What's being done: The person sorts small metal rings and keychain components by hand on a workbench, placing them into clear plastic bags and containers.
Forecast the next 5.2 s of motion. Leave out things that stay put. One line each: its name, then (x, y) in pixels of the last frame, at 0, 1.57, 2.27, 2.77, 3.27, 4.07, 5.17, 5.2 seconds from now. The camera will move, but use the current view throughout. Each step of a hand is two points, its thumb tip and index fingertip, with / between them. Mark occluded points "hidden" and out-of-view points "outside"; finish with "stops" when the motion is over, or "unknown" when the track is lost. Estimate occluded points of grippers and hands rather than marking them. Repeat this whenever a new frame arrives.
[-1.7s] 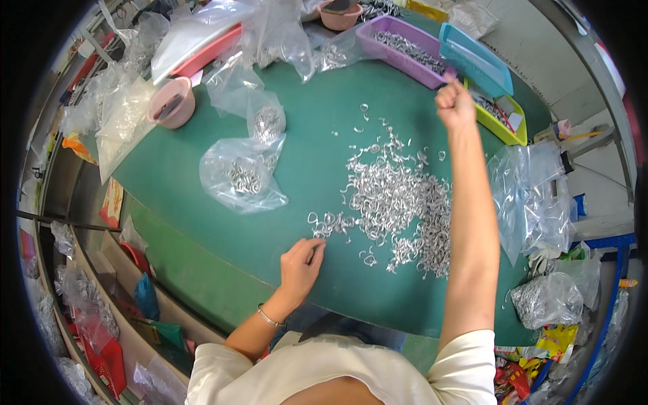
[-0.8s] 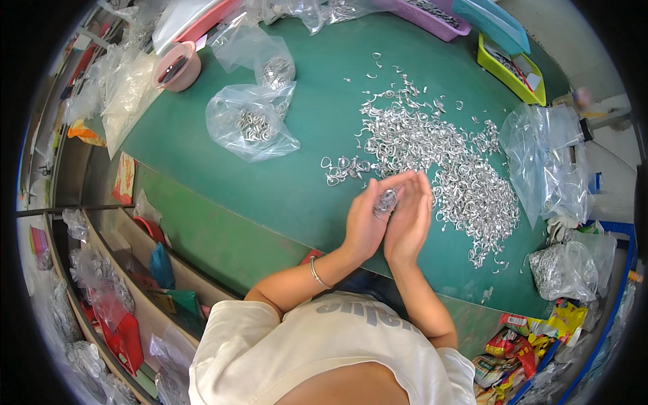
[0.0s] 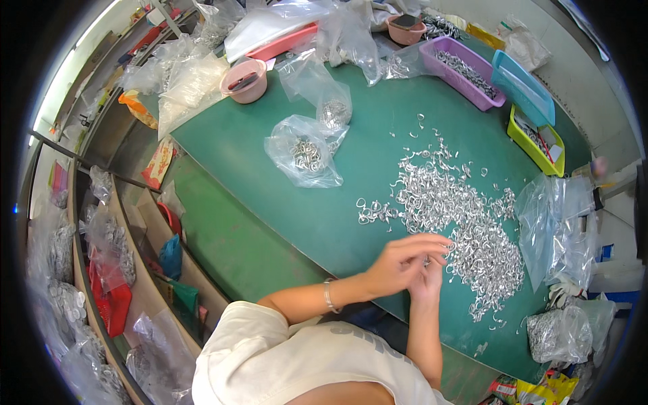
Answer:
small clear plastic bag: hidden (414, 143) (400, 116) (402, 122) (380, 144) stops
handful of silver metal rings: (425, 261) (444, 177) (413, 146) (393, 128) (380, 130) (380, 130) hidden hidden
large pile of silver metal rings: (458, 218) (458, 218) (458, 218) (458, 218) (465, 231) (467, 230) (468, 238) (469, 237)
left hand: (418, 256)/(443, 252) (413, 123)/(412, 119) (393, 100)/(391, 97) (380, 102)/(380, 99) (367, 117)/(377, 93) (428, 277)/(448, 268) (426, 254)/(454, 257) (424, 255)/(452, 258)
right hand: (428, 241)/(422, 237) (449, 151)/(430, 141) (417, 125)/(415, 119) (406, 154)/(400, 145) (406, 246)/(411, 227) (454, 272)/(473, 259) (480, 292)/(486, 284) (486, 290)/(492, 283)

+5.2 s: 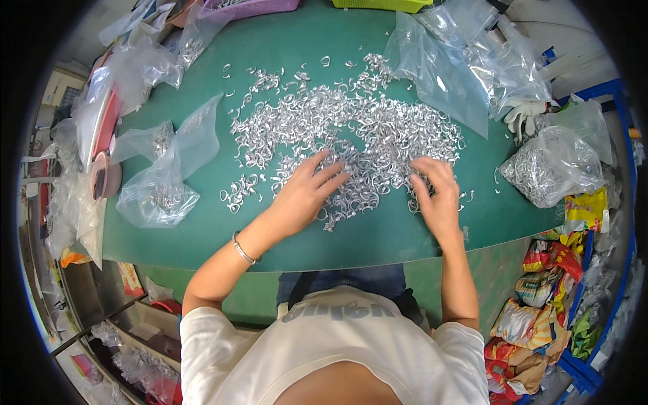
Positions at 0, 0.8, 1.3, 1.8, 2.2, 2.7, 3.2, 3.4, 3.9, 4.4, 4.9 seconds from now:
small clear plastic bag: (197, 138) (197, 138) (194, 144) (191, 150) (186, 43) (224, 99) (275, 124) (256, 84) (266, 111) (268, 246) (260, 200)
large clear plastic bag: (440, 69) (292, 91) (167, 247) (51, 222) (141, 102) (192, 95) (233, 108) (203, 100) (221, 99) (203, 122) (215, 118)
left hand: (317, 191)/(346, 173) (231, 131)/(165, 107) (128, 182)/(119, 197) unknown
right hand: (415, 177)/(415, 165) (373, 110)/(349, 99) (272, 142)/(262, 137) (224, 122)/(208, 122) outside (224, 116)/(212, 134) (262, 138)/(243, 152) (249, 93)/(236, 100) (250, 96)/(240, 107) (279, 106)/(275, 83) (295, 217)/(282, 211)

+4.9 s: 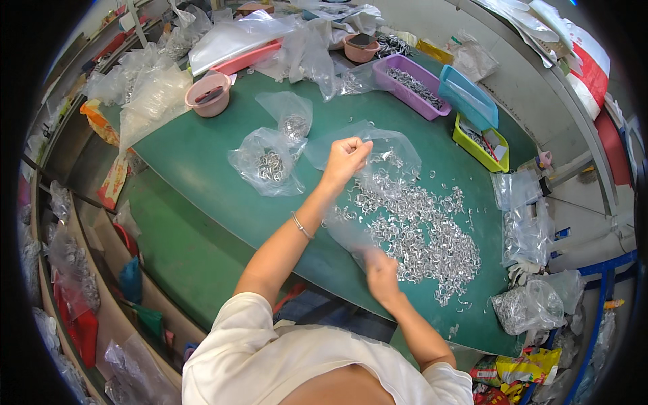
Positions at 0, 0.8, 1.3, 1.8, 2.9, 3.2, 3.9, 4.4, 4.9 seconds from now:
small clear plastic bag: (349, 231) (395, 171) (404, 148) (436, 156) (479, 242) (485, 243) stops
large clear plastic bag: (373, 159) (356, 166) (363, 148) (363, 117) (363, 145) (369, 158) stops
left hand: (369, 143)/(355, 158) (359, 158)/(340, 161) (364, 122)/(345, 126) (364, 70)/(352, 74) (336, 137)/(331, 124) (386, 213)/(404, 188) (385, 257)/(392, 251) (365, 234)/(376, 229) (376, 263)/(388, 257)
right hand: (364, 258)/(358, 249) (409, 181)/(388, 180) (414, 161)/(392, 166) (449, 161)/(428, 160) (493, 272)/(502, 256) (454, 286)/(463, 269) (432, 282)/(438, 275) (434, 278)/(438, 267) (437, 282)/(441, 278)

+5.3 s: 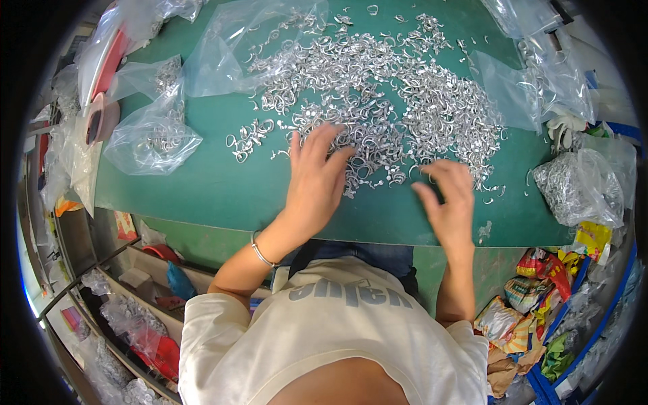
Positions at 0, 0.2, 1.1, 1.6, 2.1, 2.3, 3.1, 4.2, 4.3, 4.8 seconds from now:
small bunch of silver metal rings: hidden hidden hidden hidden (329, 178) (310, 174) hidden hidden hidden (327, 120)
left hand: (345, 170)/(354, 156) (361, 185)/(369, 170) (362, 184)/(368, 171) (341, 164)/(342, 156) (327, 164)/(337, 154) (332, 170)/(335, 157) (337, 153)/(342, 142) (368, 139)/(370, 121) (373, 124)/(374, 111) (342, 119)/(346, 112)
right hand: (419, 184)/(427, 170) (411, 183)/(413, 173) (424, 173)/(428, 170) (408, 190)/(412, 185) (387, 170)/(392, 164) (410, 167)/(410, 164) (386, 161)/(394, 157) (409, 140)/(411, 133) (409, 135)/(410, 130) (384, 127)/(388, 117)

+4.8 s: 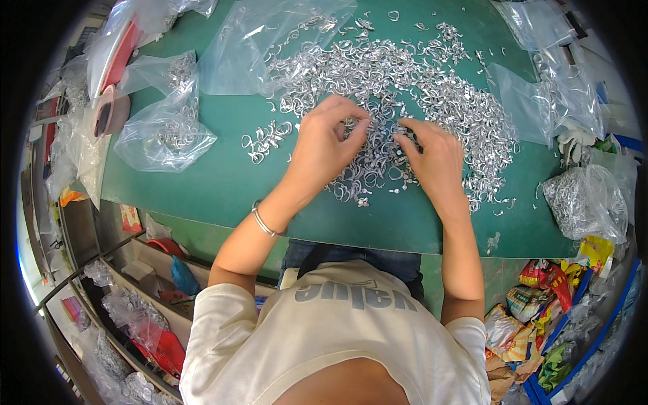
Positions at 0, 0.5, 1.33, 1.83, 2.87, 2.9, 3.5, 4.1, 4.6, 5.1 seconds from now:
small bunch of silver metal rings: (347, 126) (320, 152) (344, 127) (357, 114) (352, 108) (351, 108) (354, 131) (350, 137) (341, 136) (339, 132)
a few silver metal rings: hidden (442, 142) (429, 126) hidden hidden hidden (426, 108) (424, 121) (432, 116) (439, 108)
left hand: (362, 126)/(367, 119) (318, 130)/(328, 140) (380, 131)/(380, 121) (375, 115)/(373, 120) (379, 91)/(381, 93) (372, 88)/(375, 92) (355, 102)/(389, 113) (361, 110)/(386, 119) (353, 105)/(380, 113) (346, 101)/(375, 109)
right hand: (402, 135)/(407, 126) (435, 119)/(427, 121) (445, 117)/(431, 121) (406, 122)/(413, 113) (405, 110)/(411, 107) (404, 110)/(410, 107) (416, 107)/(415, 108) (431, 116)/(419, 98) (421, 115)/(424, 115) (411, 105)/(413, 107)

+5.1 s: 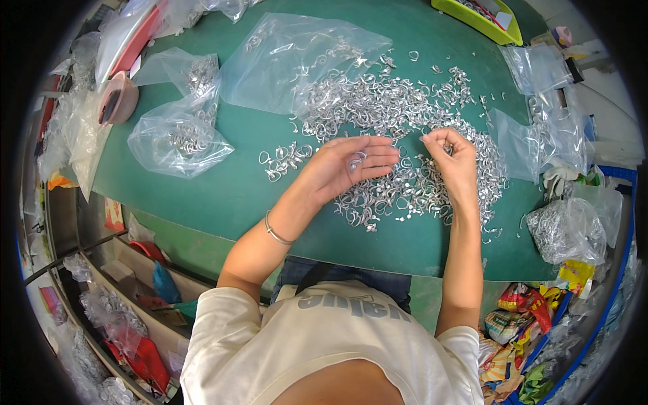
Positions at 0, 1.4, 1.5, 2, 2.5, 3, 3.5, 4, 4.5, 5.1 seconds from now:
small bunch of silver metal rings: (356, 161) (358, 133) (349, 132) (342, 145) (348, 156) (346, 153) (323, 161) (320, 192) stops
a few silver metal rings: (446, 148) hidden hidden (434, 170) hidden hidden hidden hidden hidden hidden
left hand: (368, 133)/(390, 143) (363, 138)/(361, 134) (364, 136)/(361, 135) (361, 152)/(357, 143) (355, 159)/(353, 147) (354, 154)/(352, 146) (343, 158)/(347, 159) (329, 174)/(347, 174) (329, 171)/(348, 167) (321, 167)/(341, 176)
right hand: (422, 142)/(423, 144) (411, 160)/(412, 150) (407, 162)/(407, 151) (432, 174)/(434, 167) (426, 159)/(427, 159) (403, 164)/(401, 159) (415, 161)/(406, 157) (375, 150)/(377, 148) (369, 153)/(373, 145) (387, 150)/(386, 146)

